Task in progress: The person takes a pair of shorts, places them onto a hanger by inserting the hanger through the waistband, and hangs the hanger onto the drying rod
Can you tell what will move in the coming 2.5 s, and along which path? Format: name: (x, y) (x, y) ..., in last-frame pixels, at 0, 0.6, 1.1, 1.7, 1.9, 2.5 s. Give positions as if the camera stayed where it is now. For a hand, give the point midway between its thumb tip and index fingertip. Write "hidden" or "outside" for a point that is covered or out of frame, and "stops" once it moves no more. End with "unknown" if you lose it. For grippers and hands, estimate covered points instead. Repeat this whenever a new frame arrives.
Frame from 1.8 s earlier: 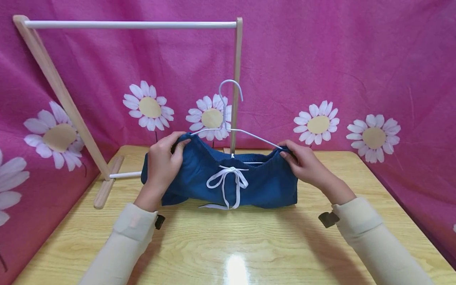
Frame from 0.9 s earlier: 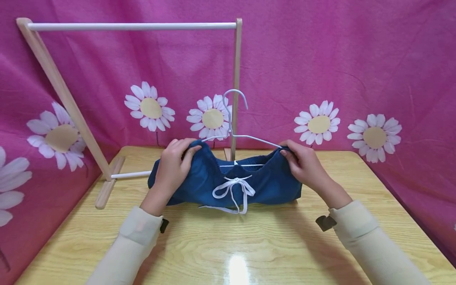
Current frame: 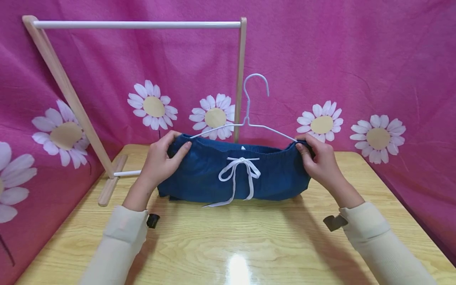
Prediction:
dark blue shorts with white drawstring: (235, 174) (236, 177) (234, 174) (235, 168) (236, 163) (241, 152)
white wire hanger: (247, 127) (247, 130) (241, 128) (240, 122) (241, 115) (248, 87)
left hand: (193, 142) (209, 145) (197, 145) (190, 137) (190, 132) (189, 110)
right hand: (296, 144) (295, 146) (292, 144) (296, 141) (301, 134) (314, 110)

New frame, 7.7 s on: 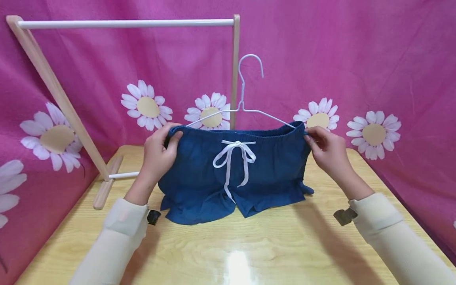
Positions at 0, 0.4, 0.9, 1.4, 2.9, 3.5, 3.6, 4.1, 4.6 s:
dark blue shorts with white drawstring: (235, 173) (233, 171) (234, 171) (231, 173) (213, 171) (205, 171) (202, 170) (189, 170) (180, 168)
white wire hanger: (240, 112) (237, 110) (232, 112) (233, 113) (216, 109) (203, 105) (201, 105) (187, 101) (173, 95)
left hand: (188, 130) (185, 132) (185, 136) (183, 131) (162, 126) (152, 125) (149, 125) (133, 123) (121, 121)
right hand: (303, 134) (303, 132) (301, 131) (299, 135) (295, 140) (294, 143) (293, 144) (294, 147) (293, 151)

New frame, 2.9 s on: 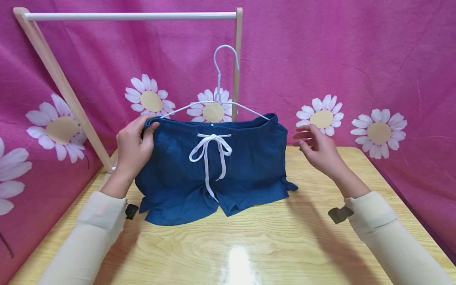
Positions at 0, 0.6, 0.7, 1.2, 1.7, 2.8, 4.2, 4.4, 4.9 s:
dark blue shorts with white drawstring: (214, 166) (205, 165) (203, 165) (190, 164) (181, 163) (163, 159) (152, 152) (149, 150) (148, 144)
white wire hanger: (217, 104) (205, 100) (203, 99) (189, 96) (175, 89) (152, 85) (137, 80) (134, 78) (129, 74)
left hand: (164, 120) (153, 118) (151, 118) (136, 116) (124, 114) (102, 111) (88, 106) (85, 105) (82, 103)
right hand: (296, 137) (295, 140) (295, 141) (295, 144) (294, 148) (292, 154) (285, 162) stops

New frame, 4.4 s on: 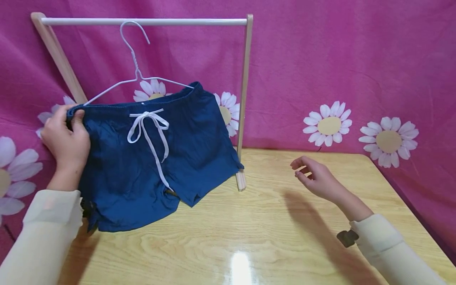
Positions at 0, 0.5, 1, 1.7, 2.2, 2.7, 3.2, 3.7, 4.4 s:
dark blue shorts with white drawstring: (153, 154) (152, 148) (155, 141) (156, 127) (158, 126) (163, 128) (167, 132) (171, 134) (173, 137)
white wire hanger: (140, 81) (135, 76) (139, 67) (140, 51) (145, 50) (153, 52) (162, 60) (169, 66) (174, 70)
left hand: (89, 107) (86, 105) (88, 96) (92, 86) (97, 84) (106, 84) (114, 88) (121, 91) (128, 95)
right hand: (293, 169) (291, 171) (291, 172) (292, 176) (293, 179) (295, 181) (295, 184) (296, 186) (296, 188)

